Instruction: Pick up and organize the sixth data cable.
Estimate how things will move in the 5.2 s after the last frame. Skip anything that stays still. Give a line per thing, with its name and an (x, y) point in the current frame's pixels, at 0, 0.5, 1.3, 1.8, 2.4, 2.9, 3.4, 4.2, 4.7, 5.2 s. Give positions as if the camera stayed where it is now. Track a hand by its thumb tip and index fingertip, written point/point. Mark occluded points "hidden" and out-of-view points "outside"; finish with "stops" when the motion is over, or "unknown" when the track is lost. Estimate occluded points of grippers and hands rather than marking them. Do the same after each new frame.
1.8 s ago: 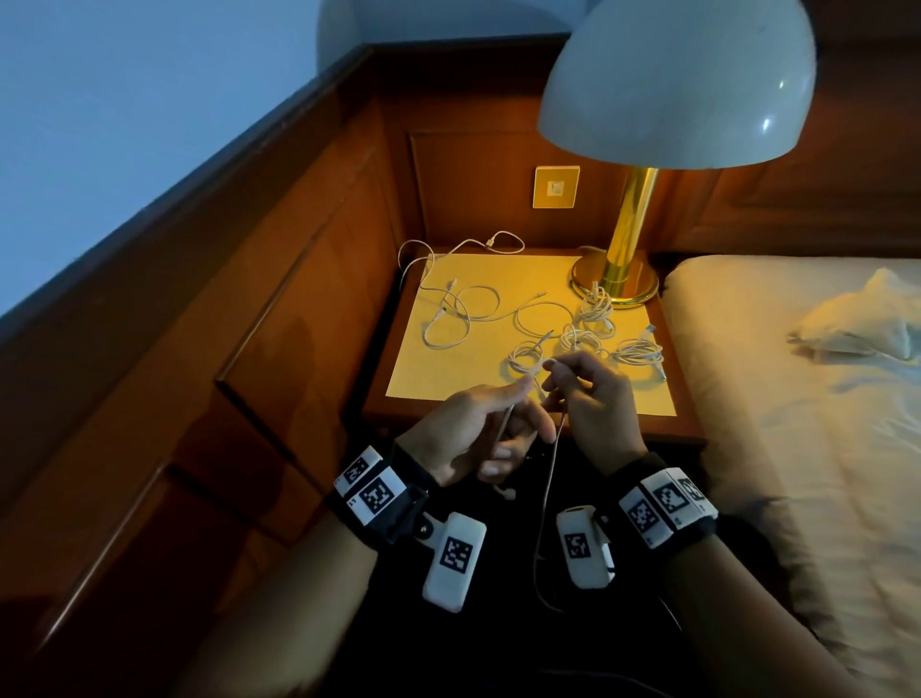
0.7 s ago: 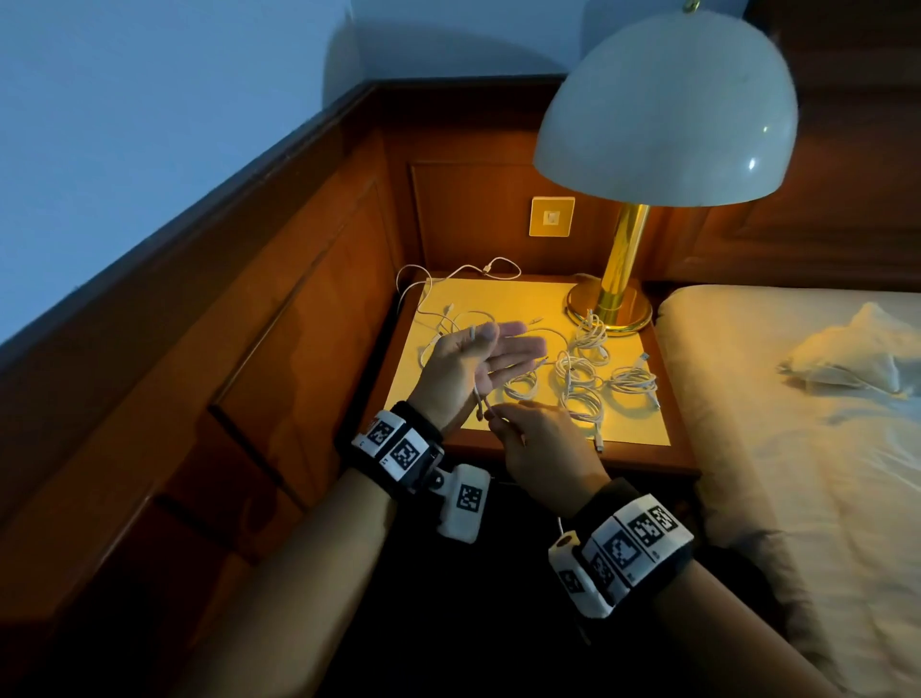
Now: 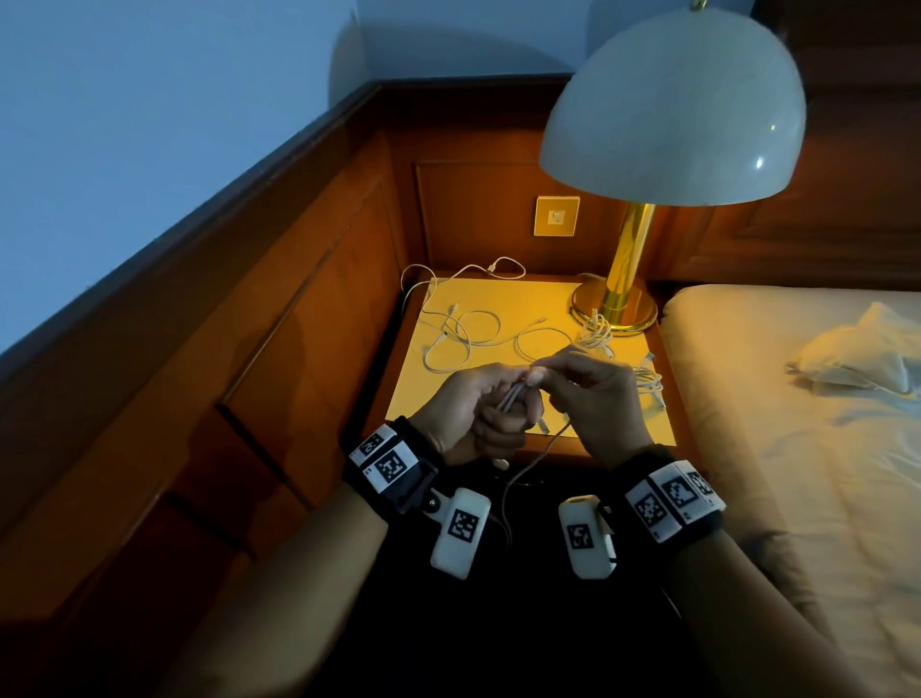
white data cable: (514, 399) (498, 386) (514, 396) (529, 395) (515, 372) (520, 398) (527, 398) (588, 356) (580, 354) (556, 366)
left hand: (527, 367)/(539, 417) (516, 346)/(534, 357) (516, 339)/(548, 353) (530, 372)/(519, 419) (517, 323)/(546, 338) (534, 352)/(517, 426) (545, 339)/(527, 382) (576, 301)/(567, 337) (571, 303)/(565, 338) (555, 322)/(551, 348)
right hand: (529, 370)/(529, 374) (502, 416)/(502, 436) (526, 398)/(510, 415) (520, 397)/(532, 404) (517, 412)/(508, 427) (544, 374)/(541, 373) (546, 357)/(540, 378) (612, 323)/(602, 318) (591, 319)/(589, 317) (564, 350)/(569, 367)

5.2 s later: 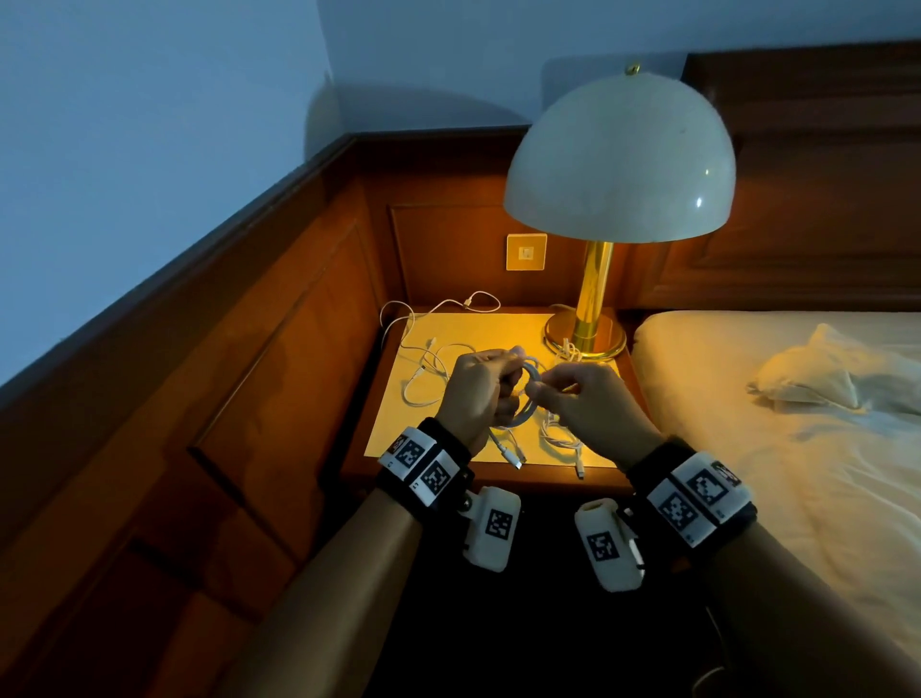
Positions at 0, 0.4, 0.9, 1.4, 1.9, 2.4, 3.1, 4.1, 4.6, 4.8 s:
white data cable: (521, 396) (518, 395) (524, 398) (544, 384) (531, 391) (519, 394) (532, 392) (494, 371) (483, 407) (472, 416)
left hand: (518, 354)/(514, 378) (512, 363)/(508, 386) (508, 357)/(510, 377) (515, 405)/(532, 416) (524, 378)/(515, 392) (528, 386)/(515, 386) (532, 387)/(539, 392) (468, 356)/(462, 366) (462, 397)/(450, 426) (455, 413)/(448, 433)
right hand: (527, 380)/(534, 396) (527, 393)/(538, 405) (539, 381)/(513, 357) (565, 356)/(565, 378) (550, 364)/(552, 381) (538, 373)/(542, 399) (547, 366)/(551, 399) (525, 373)/(522, 340) (510, 400)/(497, 410) (494, 412)/(485, 418)

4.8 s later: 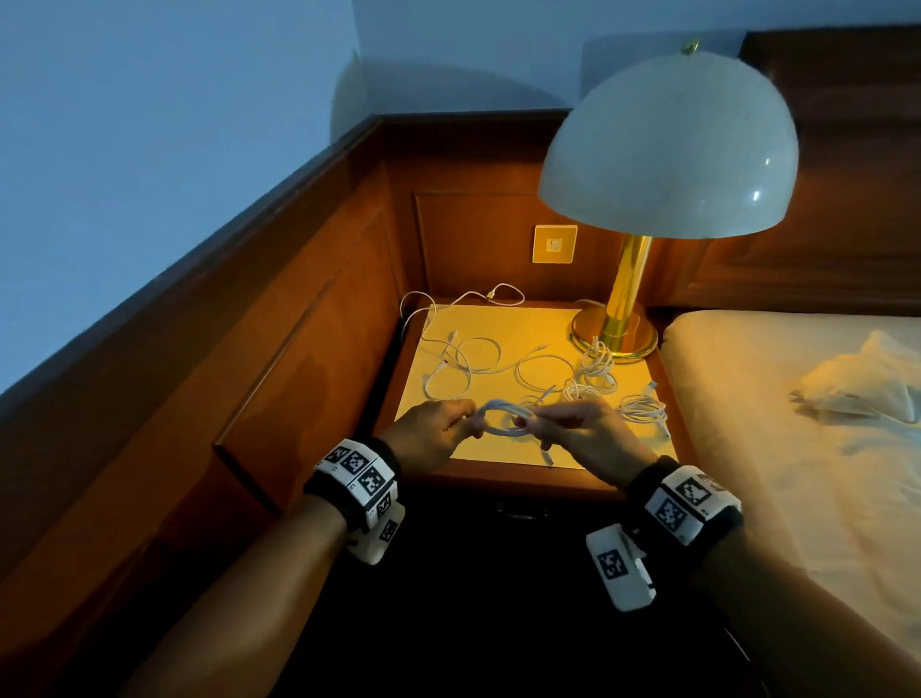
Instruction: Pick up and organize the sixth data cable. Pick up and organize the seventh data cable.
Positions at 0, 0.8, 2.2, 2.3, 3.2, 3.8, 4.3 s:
white data cable: (504, 419) (477, 405) stops
white data cable: (499, 367) (499, 367) (468, 303) (477, 288) (522, 136) (572, 434) (568, 532)
left hand: (486, 415)/(477, 436) (436, 419)/(414, 392) (415, 398)/(393, 366) (436, 359)/(414, 323) (475, 142)/(481, 172) (546, 437)/(550, 466) (540, 423)/(551, 487)
right hand: (530, 417)/(520, 422) (489, 429)/(488, 427) (490, 245)/(497, 261) (491, 229)/(493, 242) (582, 210)/(577, 222) (641, 350)/(631, 359) (555, 438)/(552, 440)

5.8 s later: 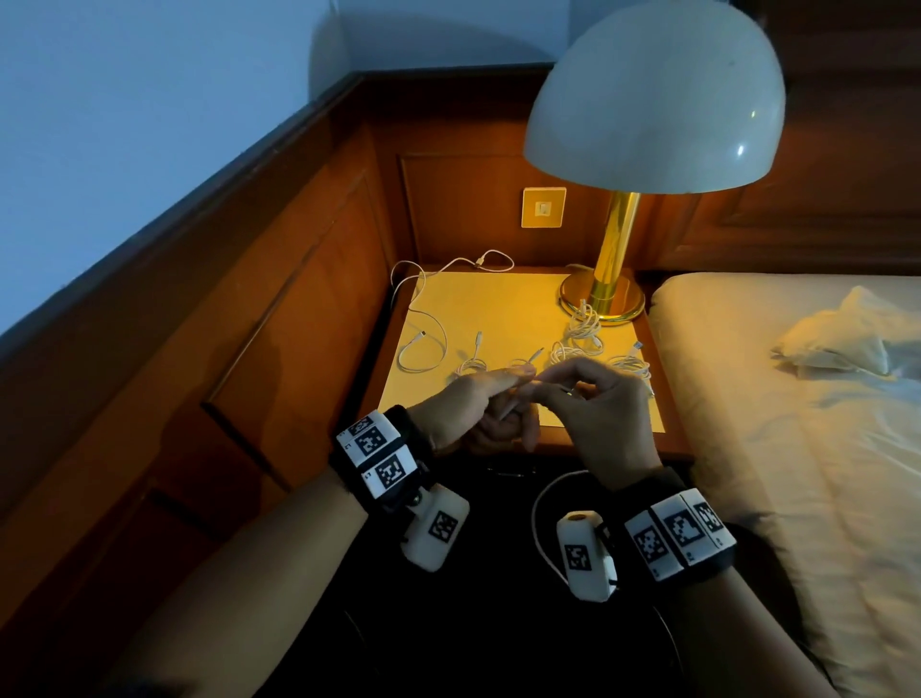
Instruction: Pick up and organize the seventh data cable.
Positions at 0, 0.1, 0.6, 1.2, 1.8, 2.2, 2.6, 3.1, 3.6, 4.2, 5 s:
white data cable: (518, 403) (516, 403) (506, 373) (517, 408) (504, 398) (504, 364) (508, 376) (512, 369) (531, 366) stops
left hand: (533, 364)/(532, 437) (536, 366)/(536, 426) (524, 358)/(537, 373) (524, 356)/(560, 373) (517, 360)/(530, 420) (516, 329)/(541, 346) (519, 371)/(501, 400) (521, 318)/(491, 377) (516, 320)/(518, 352) stops
right hand: (525, 385)/(539, 389) (536, 373)/(542, 383) (504, 415)/(504, 428) (532, 409)/(511, 407) (527, 373)/(533, 379) (513, 419)/(497, 430) (513, 398)/(502, 396) (529, 351)/(508, 350) (553, 341)/(531, 332) (540, 323)/(542, 314) (517, 359)/(526, 361)

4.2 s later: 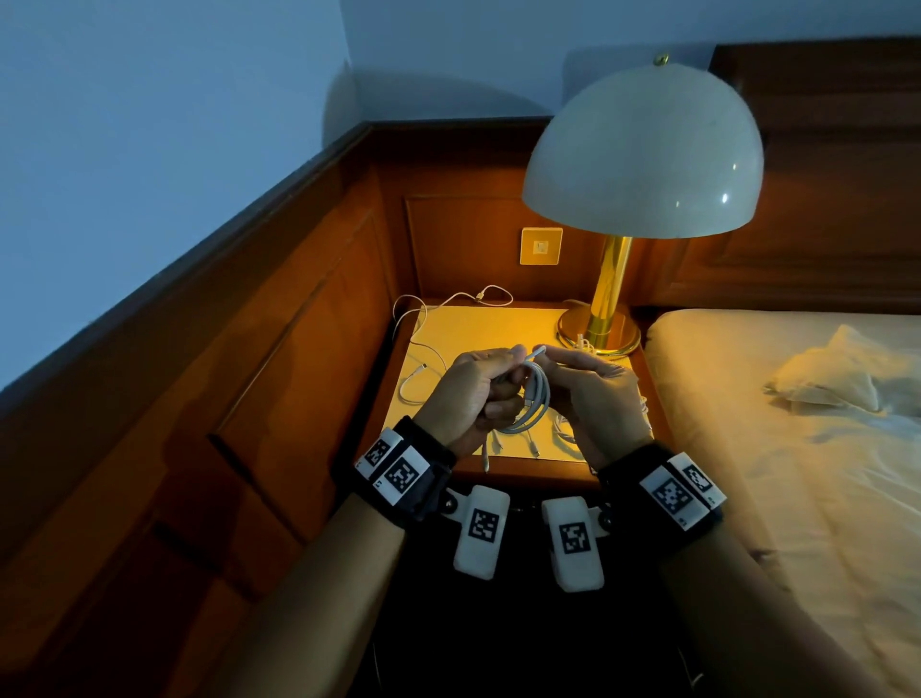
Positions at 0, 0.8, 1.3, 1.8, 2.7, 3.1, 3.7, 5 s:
white data cable: (531, 397) (528, 396) (518, 387) (526, 408) (536, 383) (524, 378) (526, 390) (520, 358)
left hand: (520, 349)/(517, 380) (520, 354)/(517, 381) (503, 352)/(505, 371) (521, 362)/(526, 390) (542, 375)/(518, 365) (526, 382)/(516, 393) (539, 380)/(542, 392) (516, 360)/(529, 385)
right hand: (539, 360)/(540, 351) (517, 394)/(526, 396) (527, 390)/(544, 419) (542, 382)/(530, 390) (558, 357)/(549, 365) (542, 377)/(538, 382) (550, 371)/(533, 384) (533, 358)/(532, 347)

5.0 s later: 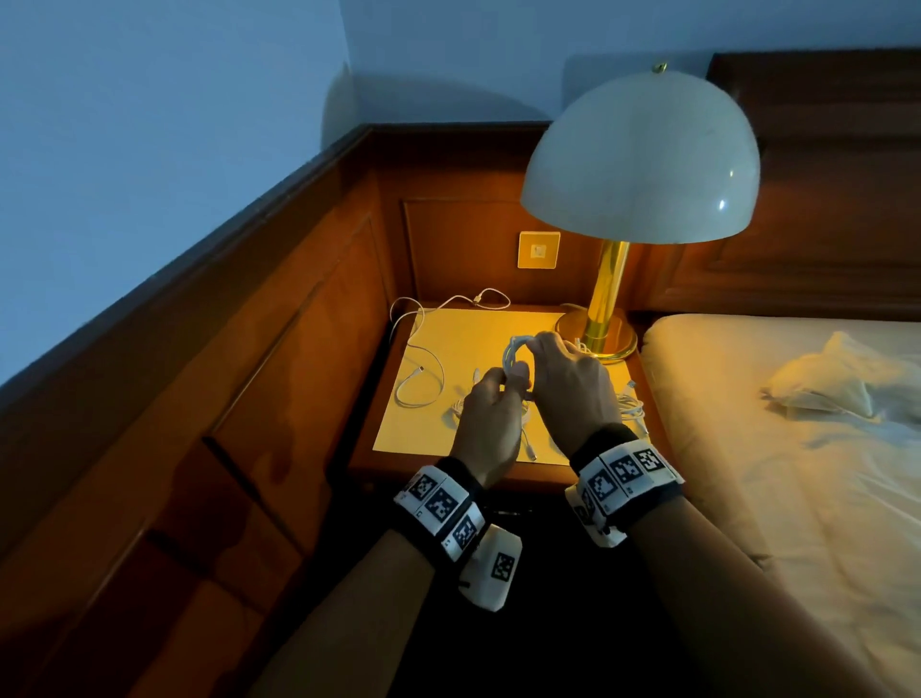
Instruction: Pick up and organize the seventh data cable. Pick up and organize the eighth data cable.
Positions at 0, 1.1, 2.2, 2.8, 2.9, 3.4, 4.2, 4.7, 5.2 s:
white data cable: (518, 361) (504, 366) (524, 374) (515, 400) (516, 396) (507, 405) (471, 402) (497, 358) (496, 366)
left hand: (514, 363)/(527, 389) (494, 357)/(494, 372) (495, 387)/(503, 390) (470, 394)/(488, 394) (470, 393)/(491, 392) (460, 395)/(487, 387) (455, 385)/(472, 368) (435, 407)/(431, 397) (435, 407)/(432, 394)
right hand: (531, 362)/(530, 351) (529, 354)/(523, 371) (545, 367)/(540, 326) (557, 409)/(525, 390) (549, 413)/(523, 391) (543, 428)/(515, 424) (498, 430)/(490, 424) (507, 363)/(506, 362) (504, 375)/(511, 372)

